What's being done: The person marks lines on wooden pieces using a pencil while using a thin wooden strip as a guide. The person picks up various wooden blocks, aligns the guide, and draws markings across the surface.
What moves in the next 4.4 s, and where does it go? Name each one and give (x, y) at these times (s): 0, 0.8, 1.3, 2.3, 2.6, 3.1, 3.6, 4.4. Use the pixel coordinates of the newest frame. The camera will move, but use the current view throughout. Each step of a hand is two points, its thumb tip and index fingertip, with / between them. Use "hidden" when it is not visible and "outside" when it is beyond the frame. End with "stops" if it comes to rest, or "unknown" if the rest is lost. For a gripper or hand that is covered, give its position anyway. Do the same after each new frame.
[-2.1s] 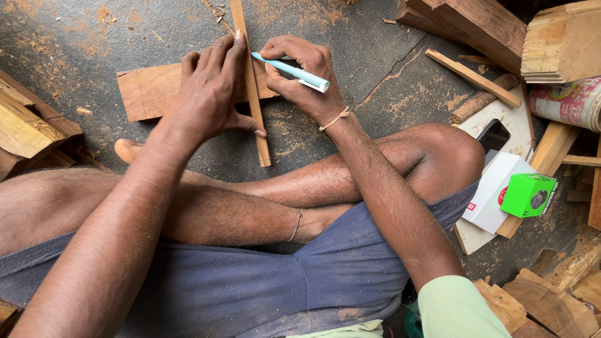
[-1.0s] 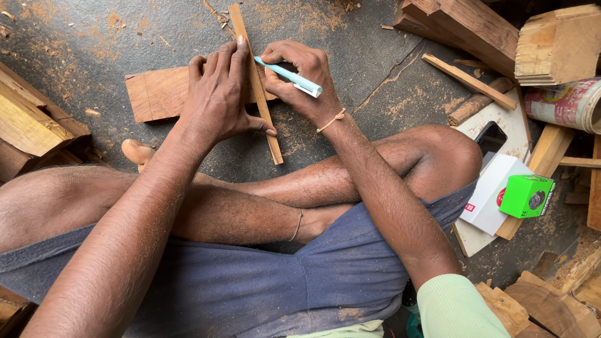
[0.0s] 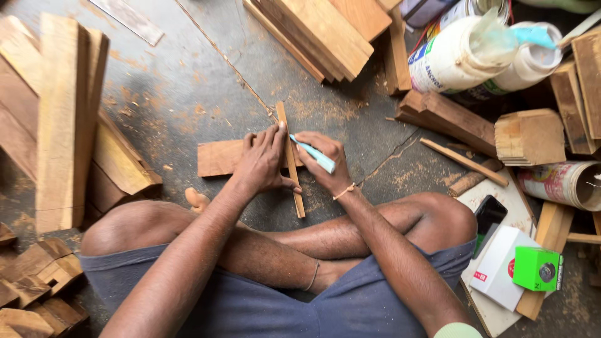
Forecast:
light blue pen: (313, 153) (341, 159) (309, 158) (378, 28) (282, 118) (293, 169) (395, 144) (411, 137)
thin wooden guide strip: (291, 160) (257, 150) (214, 125) (218, 147) (218, 147) (279, 158) (392, 122) (374, 126)
short reddish-brown wooden board: (249, 157) (249, 157) (271, 160) outside outside stops
long light wooden block: (92, 117) (92, 117) (92, 117) (99, 126) (112, 132) (219, 114) (220, 108) (250, 156)
long light wooden block: (59, 124) (59, 124) (59, 124) (81, 134) (98, 131) (209, 94) (219, 93) (226, 98)
left hand: (297, 196)/(279, 122) (270, 152)/(261, 130) (228, 125)/(235, 94) (115, 134)/(73, 122) (124, 130)/(95, 124) (223, 131)/(203, 94) (231, 106)/(244, 86) (262, 161)/(271, 145)
right hand: (297, 147)/(297, 137) (329, 144)/(322, 142) (303, 180)/(295, 143) (358, 33)/(383, 0) (277, 108)/(268, 95) (287, 161)/(274, 157) (383, 124)/(397, 117) (397, 116)/(384, 106)

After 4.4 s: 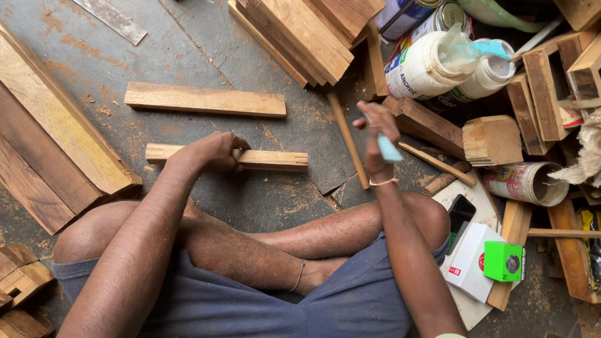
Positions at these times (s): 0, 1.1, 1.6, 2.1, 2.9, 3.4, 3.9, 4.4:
light blue pen: (383, 141) (316, 162) (315, 163) (315, 163) (322, 161) (318, 162) (316, 163) (314, 167)
long light wooden block: (226, 158) (213, 150) stops
left hand: (238, 163)/(247, 148) (247, 176)/(264, 143) (248, 177)/(264, 144) (249, 177)/(263, 144) (247, 180)/(261, 141) (248, 168)/(254, 145) (245, 173)/(255, 145) (244, 175)/(256, 145)
right hand: (370, 121)/(358, 111) (290, 159)/(294, 157) (289, 157)/(292, 157) (289, 157)/(293, 157) (294, 154)/(297, 153) (292, 168)/(292, 165) stops

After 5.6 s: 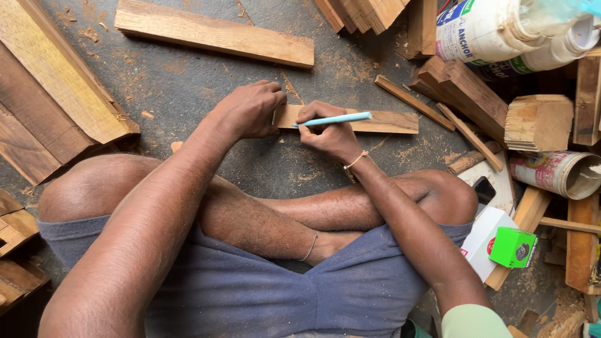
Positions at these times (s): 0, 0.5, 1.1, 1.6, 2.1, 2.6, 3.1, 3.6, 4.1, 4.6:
light blue pen: (332, 119) (331, 129) (330, 132) (330, 132) (329, 134) (344, 124) (334, 130) stops
left hand: (274, 125)/(276, 106) (274, 130)/(277, 106) (273, 130)/(277, 104) (272, 131)/(278, 104) (272, 132)/(277, 105) (270, 137)/(281, 104) stops
right hand: (301, 128)/(302, 123) (300, 131)/(304, 128) (299, 131)/(304, 129) (300, 132)/(304, 130) (299, 132)/(303, 131) (308, 117)/(311, 117) (303, 116)/(309, 117) stops

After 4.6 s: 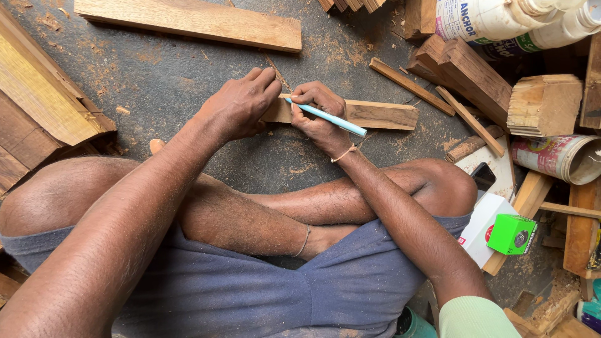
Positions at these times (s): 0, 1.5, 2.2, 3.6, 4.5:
light blue pen: (326, 116) (408, 77) (429, 103) (330, 114) (324, 98)
thin wooden guide strip: (412, 86) (442, 94) (398, 136) (278, 94) (271, 98)
long light wooden block: (340, 113) (366, 131) (366, 131) (347, 96) (343, 77)
long light wooden block: (188, 20) outside outside stops
left hand: (261, 131)/(272, 92) outside (345, 110)/(353, 51) (274, 86)/(272, 69) (269, 122)/(280, 47)
right hand: (293, 104)/(297, 102) (401, 77)/(414, 62) (420, 66)/(434, 72) (308, 111)/(302, 92) (293, 92)/(290, 84)

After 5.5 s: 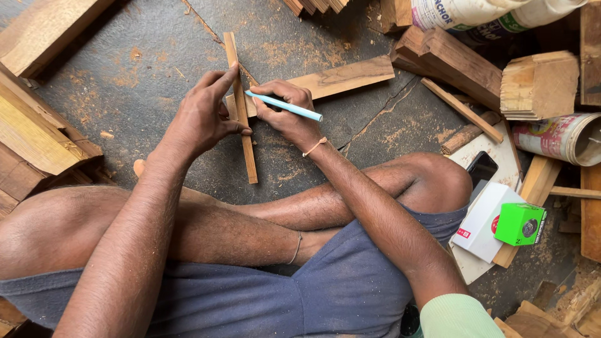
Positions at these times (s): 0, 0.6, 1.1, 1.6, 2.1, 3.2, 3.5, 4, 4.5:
light blue pen: (285, 105) (282, 109) (281, 108) (276, 107) (282, 101) (312, 115) (298, 118) (323, 107) (301, 116)
thin wooden guide strip: (241, 108) (242, 109) (242, 108) (238, 104) (240, 104) (254, 110) (255, 110) (260, 110) (260, 110)
long light wooden block: (312, 86) (312, 86) (312, 86) (312, 86) (312, 86) (201, 114) (172, 112) (178, 110) (178, 110)
left hand: (250, 135)/(235, 62) (251, 136)/(236, 63) (250, 134)/(236, 64) (248, 133)/(234, 61) (248, 132)/(234, 62) (257, 141)/(248, 66) (263, 144)/(247, 66) (262, 152)/(257, 69) (262, 150)/(258, 73)
right hand: (255, 100)/(253, 90) (252, 102)/(251, 96) (252, 101)/(251, 94) (251, 102)/(248, 97) (254, 98)/(251, 90) (296, 114)/(296, 96) (278, 122)/(277, 101) (302, 87)/(291, 78) (280, 111)/(276, 104)

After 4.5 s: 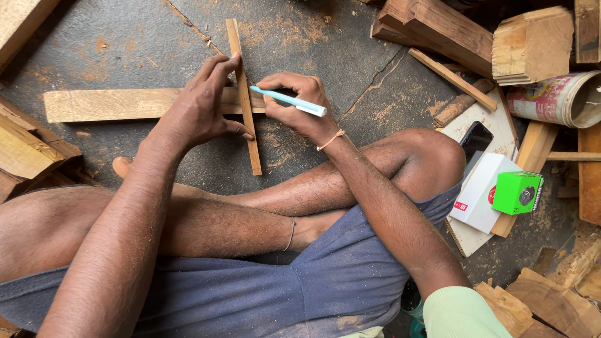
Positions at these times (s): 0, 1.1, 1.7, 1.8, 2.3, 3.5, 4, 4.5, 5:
light blue pen: (288, 100) (281, 107) (292, 106) (285, 102) (287, 149) (272, 101) (315, 94) (411, 40) (524, 33)
thin wooden guide strip: (244, 97) (244, 96) (245, 96) (243, 95) (244, 96) (200, 77) (137, 12) outside outside
long light wooden block: (156, 104) (156, 104) (156, 104) (156, 104) (156, 104) (162, 108) (216, 105) (297, 9) (350, 15)
long light wooden block: (21, 23) (21, 23) (21, 23) (21, 23) (21, 23) (21, 23) (21, 23) outside (99, 2)
left hand: (250, 140)/(238, 56) (250, 141)/(239, 54) (250, 140)/(237, 60) (250, 140)/(238, 59) (250, 142)/(237, 58) (193, 96)/(175, 16) (141, 23)/outside outside (76, 13)/(73, 5)
right hand: (265, 97)/(260, 89) (261, 101)/(256, 92) (273, 97)/(267, 86) (266, 95)/(261, 86) (270, 139)/(266, 130) (261, 134)/(252, 84) (301, 121)/(291, 79) (367, 59)/(385, 27) (456, 49)/(502, 14)

